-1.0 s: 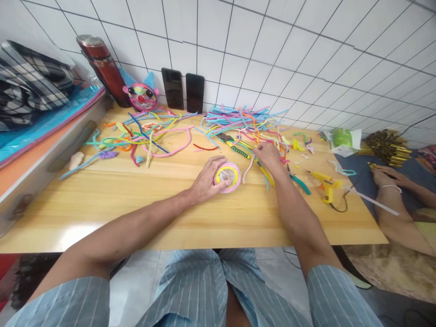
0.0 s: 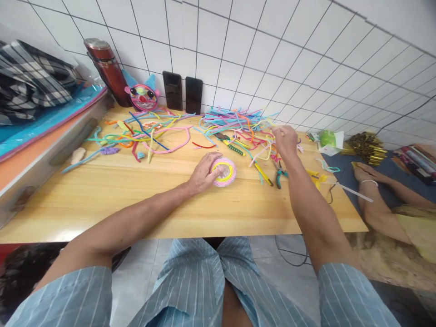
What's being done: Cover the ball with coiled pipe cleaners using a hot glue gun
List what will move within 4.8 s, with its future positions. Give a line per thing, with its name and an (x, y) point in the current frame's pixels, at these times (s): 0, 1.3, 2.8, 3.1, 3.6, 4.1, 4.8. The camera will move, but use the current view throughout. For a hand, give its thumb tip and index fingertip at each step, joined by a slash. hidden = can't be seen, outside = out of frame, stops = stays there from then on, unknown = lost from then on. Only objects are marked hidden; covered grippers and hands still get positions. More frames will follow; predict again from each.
clear ball wrapped with colorful pipe cleaners: (223, 172) (213, 179) stops
yellow pipe cleaner: (271, 133) (214, 129) (225, 137) (233, 133) (255, 122) (245, 129) (252, 126)
pale pink pipe cleaner: (262, 153) (248, 165) stops
left hand: (223, 169)/(223, 157) (193, 95)/(196, 115) (209, 113)/(199, 129) (224, 115)/(215, 137) (236, 127)/(224, 141) (235, 127)/(225, 143) (231, 130)/(225, 141)
right hand: (265, 134)/(263, 140) (244, 154)/(240, 163) (250, 159)/(248, 157) (241, 139)/(241, 146) (237, 124)/(236, 140) (255, 116)/(248, 133) (266, 116)/(257, 126)

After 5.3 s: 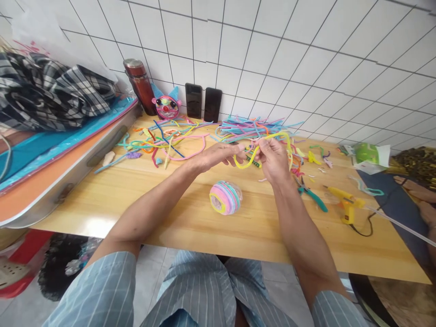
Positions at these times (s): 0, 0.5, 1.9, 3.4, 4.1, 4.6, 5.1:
clear ball wrapped with colorful pipe cleaners: (225, 197) (225, 197) (225, 197) (225, 197) (228, 189) (238, 185) (238, 185)
yellow pipe cleaner: (262, 141) (256, 147) (241, 149) (233, 165) (224, 150) (233, 156) (238, 160)
left hand: (246, 146)/(242, 160) (248, 148)/(244, 168) (242, 130)/(235, 150) (231, 144)/(220, 152) (230, 144)/(219, 151) (232, 148)/(226, 154) (231, 146)/(225, 161)
right hand: (262, 138)/(257, 145) (260, 138)/(255, 146) (242, 148)/(244, 163) (228, 164)/(231, 172) (224, 206)/(223, 176) (234, 159)/(233, 161) (242, 162)/(244, 167)

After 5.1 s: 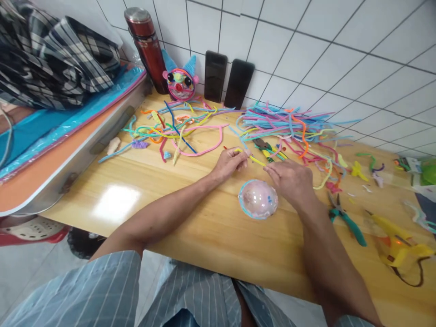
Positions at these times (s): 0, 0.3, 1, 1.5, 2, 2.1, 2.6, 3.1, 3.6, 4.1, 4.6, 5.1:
yellow pipe cleaner: (260, 163) (270, 162) (300, 168) (375, 155) (357, 138) (357, 138) (358, 139) (353, 137) (349, 133) (400, 121) (394, 127) (337, 139)
left hand: (256, 148)/(244, 163) (258, 142)/(256, 158) (309, 140)/(287, 155) (336, 177)/(303, 177) (327, 178)/(293, 173) (330, 180)/(293, 175) (341, 209)/(291, 199) (333, 198)/(289, 190) (310, 197)/(288, 193) (307, 214)/(289, 207) (320, 206)/(288, 211) (334, 177)/(284, 184)
right hand: (265, 166)/(264, 171) (274, 168)/(271, 168) (310, 176)/(295, 169) (390, 147)/(340, 158) (358, 138)/(317, 151) (355, 139)/(316, 152) (339, 153)/(305, 165) (332, 147)/(303, 162) (321, 142)/(303, 158) (355, 136)/(327, 153) (356, 140)/(332, 158) (323, 156)/(295, 163)

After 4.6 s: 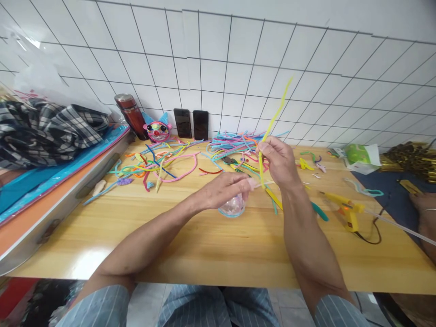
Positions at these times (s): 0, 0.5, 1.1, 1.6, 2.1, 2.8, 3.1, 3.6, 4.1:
yellow pipe cleaner: (270, 130) (247, 141) (258, 145) (269, 142) (277, 139) (278, 166) (265, 168) (272, 156) (252, 188)
left hand: (257, 183)/(247, 198) (251, 161)/(237, 178) (256, 175)/(232, 184) (260, 186)/(241, 194) (268, 188)/(241, 194) (272, 214)/(246, 219) (273, 199)/(246, 208) (265, 209)/(245, 213) (242, 147)/(228, 165)
right hand: (256, 140)/(258, 154) (239, 150)/(239, 162) (248, 149)/(259, 163) (257, 144)/(266, 159) (265, 143)/(276, 157) (291, 130)/(286, 150) (267, 150)/(265, 168) (270, 134)/(269, 158) (228, 168)/(248, 186)

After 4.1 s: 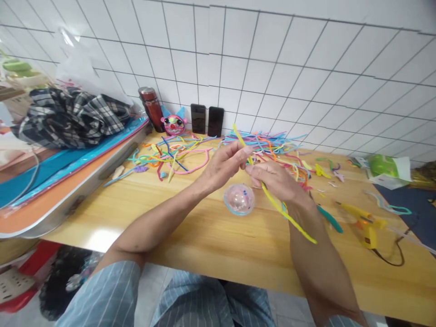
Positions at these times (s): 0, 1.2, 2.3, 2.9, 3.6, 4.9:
yellow pipe cleaner: (264, 187) (248, 193) (241, 177) (263, 144) (270, 151) (295, 148)
left hand: (259, 144)/(242, 162) (235, 133)/(226, 149) (245, 128)/(235, 155) (272, 172)/(256, 183) (276, 187)/(259, 197) (277, 179)/(257, 189)
right hand: (242, 165)/(260, 185) (236, 172)/(250, 189) (235, 174)/(246, 189) (259, 144)/(255, 161) (264, 142)/(263, 158) (297, 125)/(289, 147)

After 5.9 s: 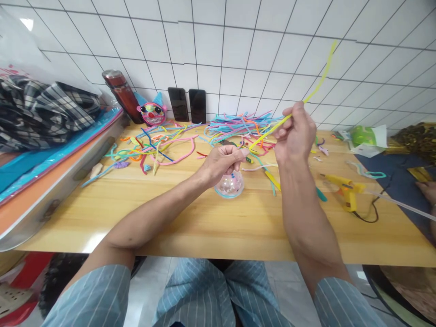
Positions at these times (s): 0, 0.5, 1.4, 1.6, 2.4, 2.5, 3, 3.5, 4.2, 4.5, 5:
yellow pipe cleaner: (294, 113) (289, 116) (278, 139) (275, 151) (267, 160) stops
yellow hot glue gun: (348, 189) (348, 189) (348, 189) (348, 189) (348, 189) (348, 189) (348, 189) (348, 189) (348, 189) (348, 189) (358, 191)
left hand: (259, 151)/(239, 164) (240, 138)/(230, 157) (234, 145)/(228, 150) (230, 184)/(224, 167) (227, 207)/(228, 167) (225, 216)/(225, 166) (224, 210)/(225, 170) (228, 207)/(223, 172) (219, 191)/(222, 171) (228, 203)/(224, 173) (230, 204)/(227, 174)
right hand: (302, 91)/(284, 115) (302, 92)/(284, 116) (285, 120)/(280, 137) (273, 140)/(274, 153) (239, 194)/(238, 172) (235, 199)/(236, 174) (228, 204)/(231, 171) (228, 200)/(229, 172) (233, 191)/(234, 171) (264, 179)/(264, 171) (341, 195)/(367, 204)

